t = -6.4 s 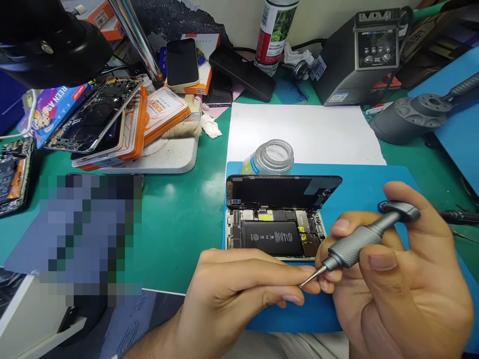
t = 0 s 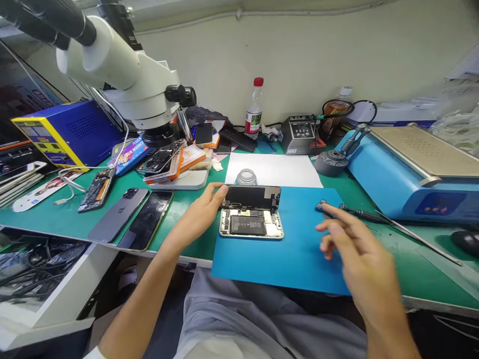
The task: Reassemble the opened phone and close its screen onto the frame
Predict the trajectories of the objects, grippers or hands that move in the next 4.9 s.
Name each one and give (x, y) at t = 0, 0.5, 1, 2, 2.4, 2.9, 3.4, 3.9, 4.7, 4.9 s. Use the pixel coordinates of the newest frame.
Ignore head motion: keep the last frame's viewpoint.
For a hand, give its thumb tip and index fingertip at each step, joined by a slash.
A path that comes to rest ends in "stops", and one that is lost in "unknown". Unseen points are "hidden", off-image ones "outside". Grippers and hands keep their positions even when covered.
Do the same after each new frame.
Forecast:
light green phone under repair: (251, 215) (254, 216) (252, 223) (256, 224) (255, 224) (252, 224) (253, 224) (256, 225) (258, 227) (262, 227)
left hand: (226, 186)/(229, 194) (234, 184)/(224, 201) (233, 232)/(238, 214) (233, 234)/(238, 216) (233, 234)/(239, 215) (232, 233)/(240, 215) (231, 232)/(240, 213) (245, 238)/(255, 209) (244, 239)/(248, 230) (248, 238)/(252, 220)
right hand: (333, 225)/(326, 212) (326, 222)/(312, 215) (328, 223)/(311, 217) (299, 240)/(282, 232) (294, 220)/(283, 213) (267, 205)/(271, 206) (313, 200)/(315, 206) (324, 204)/(318, 189) (296, 216)/(273, 229) (298, 214)/(285, 239)

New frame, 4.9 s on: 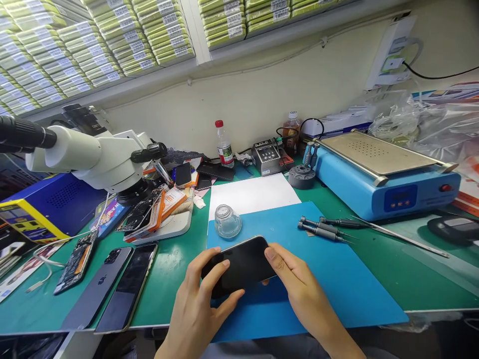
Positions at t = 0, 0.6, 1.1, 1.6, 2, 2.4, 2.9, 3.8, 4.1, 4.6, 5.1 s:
light green phone under repair: (239, 265) (245, 281) (256, 281) (239, 262) (241, 268) (236, 278) (236, 273) (244, 281) (250, 302) (246, 270) (236, 272)
left hand: (230, 281)/(227, 261) (248, 257)/(253, 246) (255, 257)/(255, 265) (217, 237)/(223, 239) (225, 254)/(225, 235) (223, 261)/(231, 266) (199, 257)/(214, 261) (223, 264)/(246, 281) (243, 300)/(228, 339) (234, 271)/(243, 264) (237, 275)/(243, 265)
right hand: (265, 245)/(265, 273) (265, 256)/(264, 279) (272, 262)/(279, 288) (256, 258)/(243, 243) (255, 262)/(243, 253) (253, 277)/(241, 270) (266, 281)/(261, 272) (265, 292)/(264, 298) (269, 276)/(262, 235) (267, 261)/(263, 256) (247, 266)/(242, 267)

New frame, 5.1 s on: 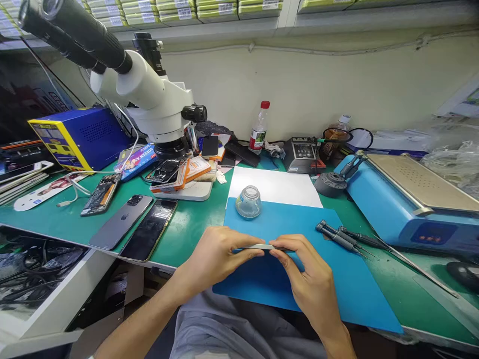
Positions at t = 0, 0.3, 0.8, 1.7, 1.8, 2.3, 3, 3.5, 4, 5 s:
light green phone under repair: (262, 249) (260, 249) (265, 245) (272, 248) (271, 250) (275, 262) (271, 253) (270, 252) (267, 248) (256, 244)
left hand: (263, 252)/(269, 245) (241, 245)/(250, 241) (241, 248)/(243, 214) (244, 224)/(251, 228) (240, 223)/(251, 230) (253, 258)/(261, 252) (253, 247)/(257, 247) (255, 252)/(258, 246) (237, 241)/(249, 238) (219, 240)/(235, 231)
right hand: (274, 248)/(270, 247) (278, 247)/(273, 246) (282, 238)/(281, 233) (281, 262)/(275, 241) (282, 260)/(274, 249) (281, 268)/(274, 258) (281, 260)/(282, 256) (284, 258)/(284, 257) (287, 256)/(284, 244) (286, 252)/(278, 237)

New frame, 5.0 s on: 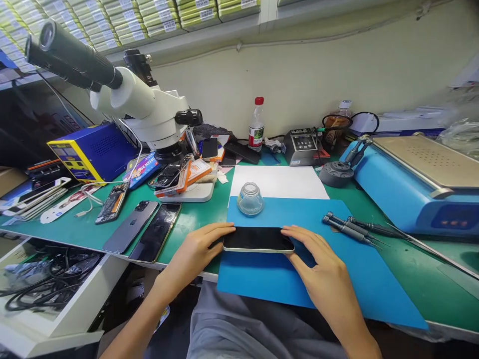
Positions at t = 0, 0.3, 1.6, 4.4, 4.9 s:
light green phone under repair: (258, 240) (259, 241) (278, 244) (224, 129) (232, 133)
left hand: (222, 238)/(236, 229) (232, 261)/(237, 232) (258, 240)/(260, 245) (226, 146)/(218, 141) (229, 147)/(222, 143)
right hand: (290, 247)/(281, 231) (296, 246)/(279, 230) (299, 247)/(288, 243) (305, 246)/(287, 241) (303, 243)/(286, 239)

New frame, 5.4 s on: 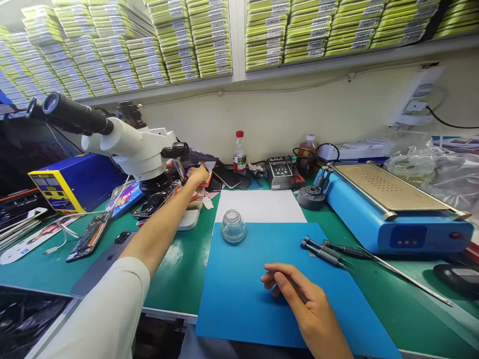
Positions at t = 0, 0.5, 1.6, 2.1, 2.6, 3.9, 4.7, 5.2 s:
pale phone with black screen: hidden (203, 162) (259, 280) (260, 278) (250, 277) (249, 268) (245, 276) (234, 271)
left hand: (211, 172)/(205, 168) (214, 168)/(207, 163) (256, 308)/(268, 282) (257, 307)/(267, 278) (251, 304)/(259, 279) (233, 279)/(236, 263) (231, 302)/(233, 262) (225, 300)/(225, 245)
right hand: (276, 273)/(263, 266) (273, 269)/(263, 263) (228, 190)/(229, 182) (230, 182)/(233, 177) (293, 206)/(291, 196) (314, 254)/(309, 244) (315, 259)/(309, 253) (315, 261)/(309, 251)

